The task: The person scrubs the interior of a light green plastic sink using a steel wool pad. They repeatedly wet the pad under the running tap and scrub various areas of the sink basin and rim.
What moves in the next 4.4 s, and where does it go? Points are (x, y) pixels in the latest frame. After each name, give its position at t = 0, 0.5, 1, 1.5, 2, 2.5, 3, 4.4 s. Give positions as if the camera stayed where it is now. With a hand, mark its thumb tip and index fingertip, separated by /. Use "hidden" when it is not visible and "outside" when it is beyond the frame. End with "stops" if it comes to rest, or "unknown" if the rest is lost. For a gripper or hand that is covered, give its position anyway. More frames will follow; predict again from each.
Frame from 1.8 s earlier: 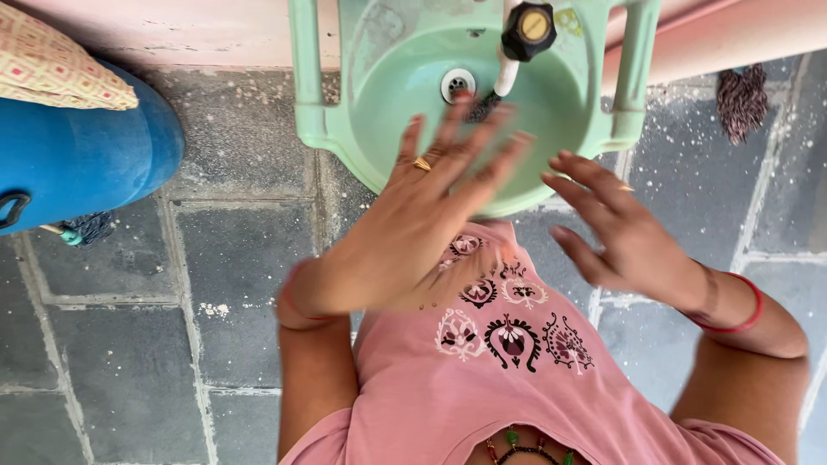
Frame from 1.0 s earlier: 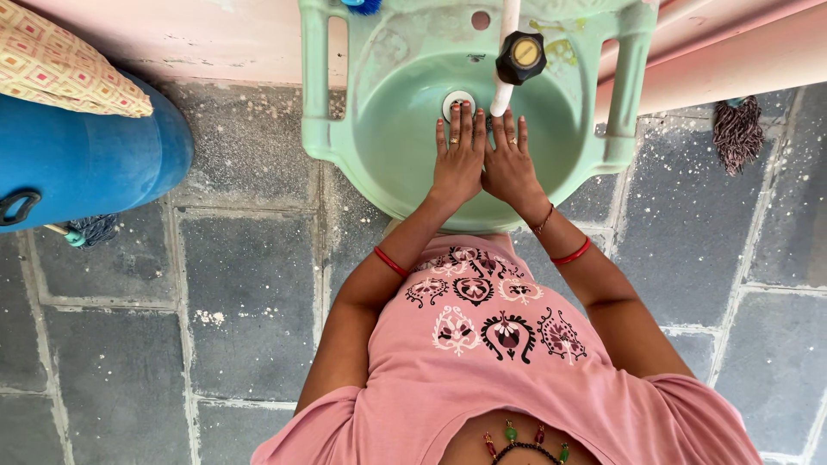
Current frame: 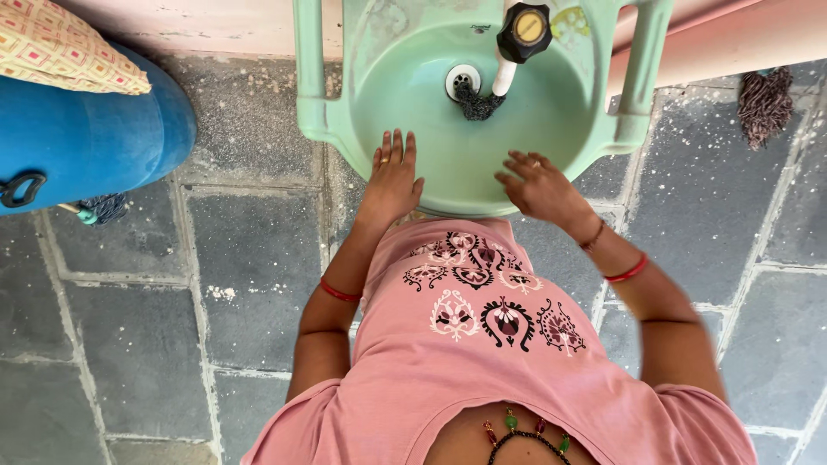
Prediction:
black tap knob with gold cap: (526, 31) (531, 33) (543, 20) (506, 25) stops
left hand: (422, 180)/(409, 132) (543, 55)/(558, 1) (567, 13)/(552, 5) (473, 52)/(493, 42) (437, 120)/(442, 103) (452, 93)/(461, 83) (496, 57)/(508, 47) (461, 82)/(471, 80)
right hand: (505, 186)/(499, 170) (506, 79)/(491, 85) (496, 57)/(480, 56) (501, 50)/(490, 54) (496, 31)/(472, 26) (491, 60)/(491, 65) (543, 46)/(533, 33) (488, 54)/(484, 60)

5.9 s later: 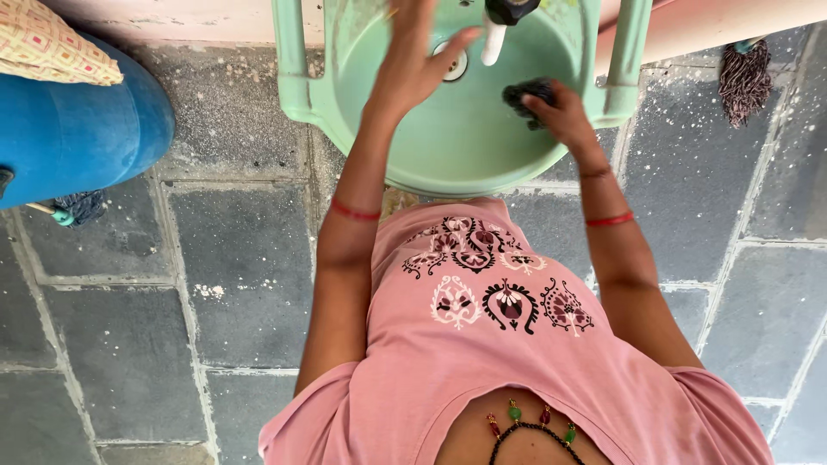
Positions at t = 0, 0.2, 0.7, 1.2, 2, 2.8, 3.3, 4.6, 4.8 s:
dark steel wool pad: (529, 99) (574, 57) (565, 5) outside outside outside outside outside (453, 18)
left hand: (459, 39)/outside (424, 67)/(402, 14) (421, 92)/(419, 37) (399, 95)/(393, 40) (393, 104)/(387, 52) (365, 100)/(355, 47) (374, 97)/(371, 47) (399, 124)/(412, 71) (397, 126)/(410, 74)
right hand: (526, 94)/(527, 83) (566, 62)/(573, 50) (562, 30)/(554, 6) (550, 23)/outside (553, 19)/outside (469, 13)/outside (532, 9)/outside (535, 34)/(538, 0) (486, 53)/(476, 24)

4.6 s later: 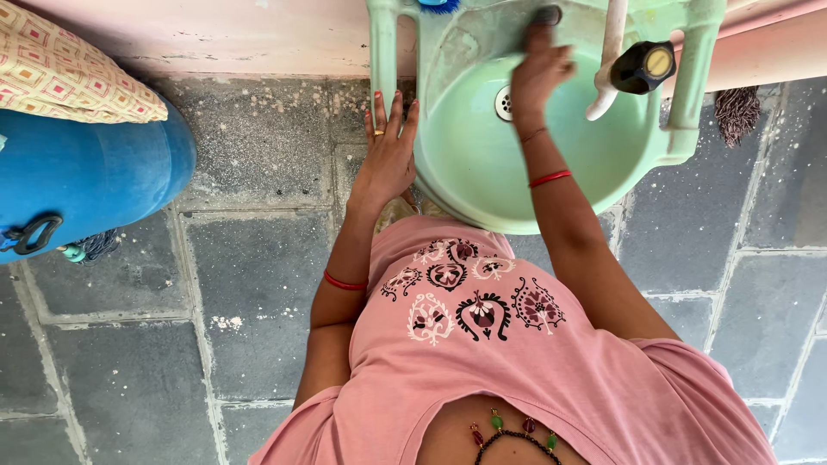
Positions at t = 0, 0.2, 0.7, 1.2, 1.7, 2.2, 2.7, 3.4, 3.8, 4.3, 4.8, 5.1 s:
dark steel wool pad: (544, 21) (449, 50) (478, 15) (515, 11) (557, 17) (541, 29) (512, 43) (445, 61) (431, 88) (430, 86) (438, 83) (443, 61)
blue scrub brush: (437, 4) (437, 4) (437, 4) (437, 4) (437, 4) (437, 4) (437, 4) (437, 4) (437, 4) (437, 4) outside outside
left hand: (404, 152)/(414, 102) (402, 154)/(412, 105) (399, 155)/(415, 110) (400, 155)/(419, 110) (405, 154)/(423, 111) (400, 156)/(419, 110) (401, 154)/(417, 106) (396, 152)/(399, 103) (391, 150)/(394, 101) (387, 138)/(388, 91) outside outside
right hand: (527, 60)/(529, 30) (483, 80)/(472, 54) (504, 46)/(488, 23) (525, 42)/(517, 21) (541, 63)/(543, 32) (528, 71)/(535, 40) (515, 83)/(510, 59) (461, 95)/(449, 68) (441, 115)/(429, 87) (445, 118)/(429, 91) (447, 118)/(435, 89) (444, 97)/(437, 70)

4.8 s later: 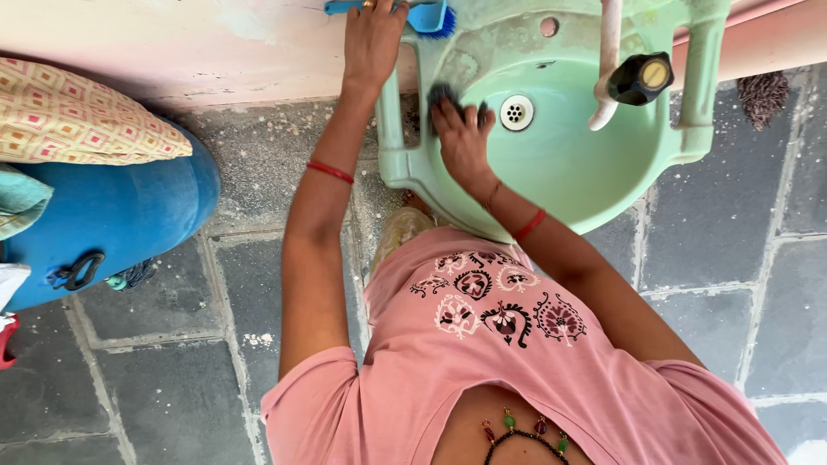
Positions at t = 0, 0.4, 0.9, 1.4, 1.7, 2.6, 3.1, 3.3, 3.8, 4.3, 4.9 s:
dark steel wool pad: (442, 98) (446, 77) (445, 74) (445, 71) (445, 69) (440, 92) (441, 104) (451, 58) (488, 37) (526, 29) hidden
blue scrub brush: (411, 13) (417, 5) outside outside (420, 4) (396, 13) (400, 23) stops
right hand: (453, 132)/(439, 105) (449, 111)/(441, 86) (438, 108)/(441, 80) (447, 97)/(447, 73) (441, 96)/(435, 72) (453, 122)/(434, 101) (456, 128)/(438, 108) (470, 87)/(452, 63) (503, 63)/(501, 34) (538, 56)/(540, 24) (583, 42)/(594, 14)

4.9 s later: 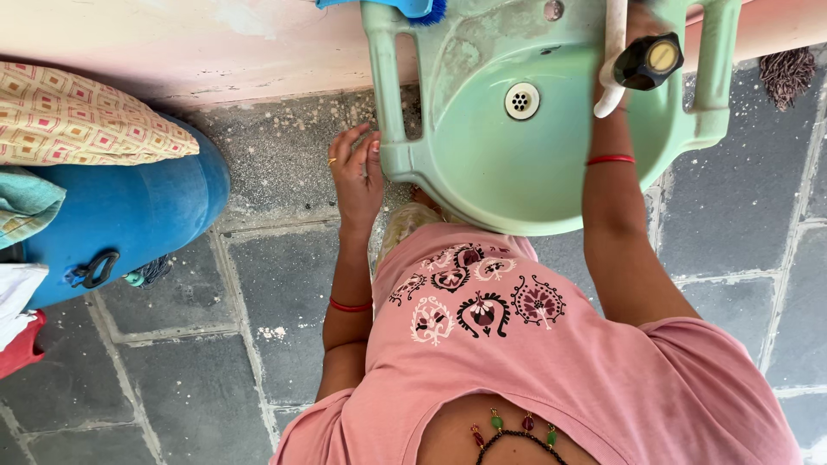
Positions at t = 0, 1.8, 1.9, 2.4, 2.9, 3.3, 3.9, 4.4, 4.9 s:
dark steel wool pad: hidden (471, 39) (489, 36) (473, 42) (457, 41) (495, 29) (477, 29) (496, 26) (484, 27)
right hand: (590, 32)/(602, 2) (485, 77)/(478, 46) (500, 79)/(491, 46) (498, 76)/(488, 45) (481, 71)/(473, 41) (495, 73)/(493, 39) (496, 66)/(493, 34) (498, 71)/(495, 38) (567, 50)/(570, 20)

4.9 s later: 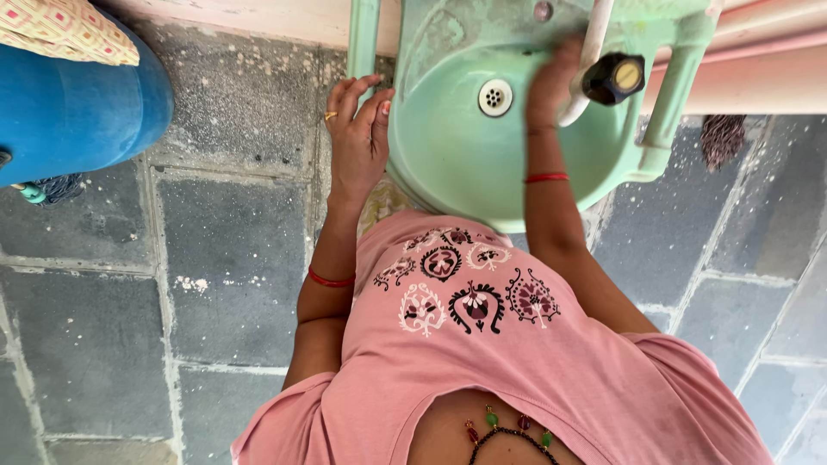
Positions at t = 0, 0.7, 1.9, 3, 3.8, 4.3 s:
dark steel wool pad: (491, 20) (475, 17) (500, 19) (414, 49) (431, 29) (421, 57)
right hand: (562, 62)/(569, 33) (489, 59)/(489, 25) (511, 63)/(505, 30) (435, 81)/(421, 54) (436, 59)/(430, 36) (426, 77)/(420, 55)

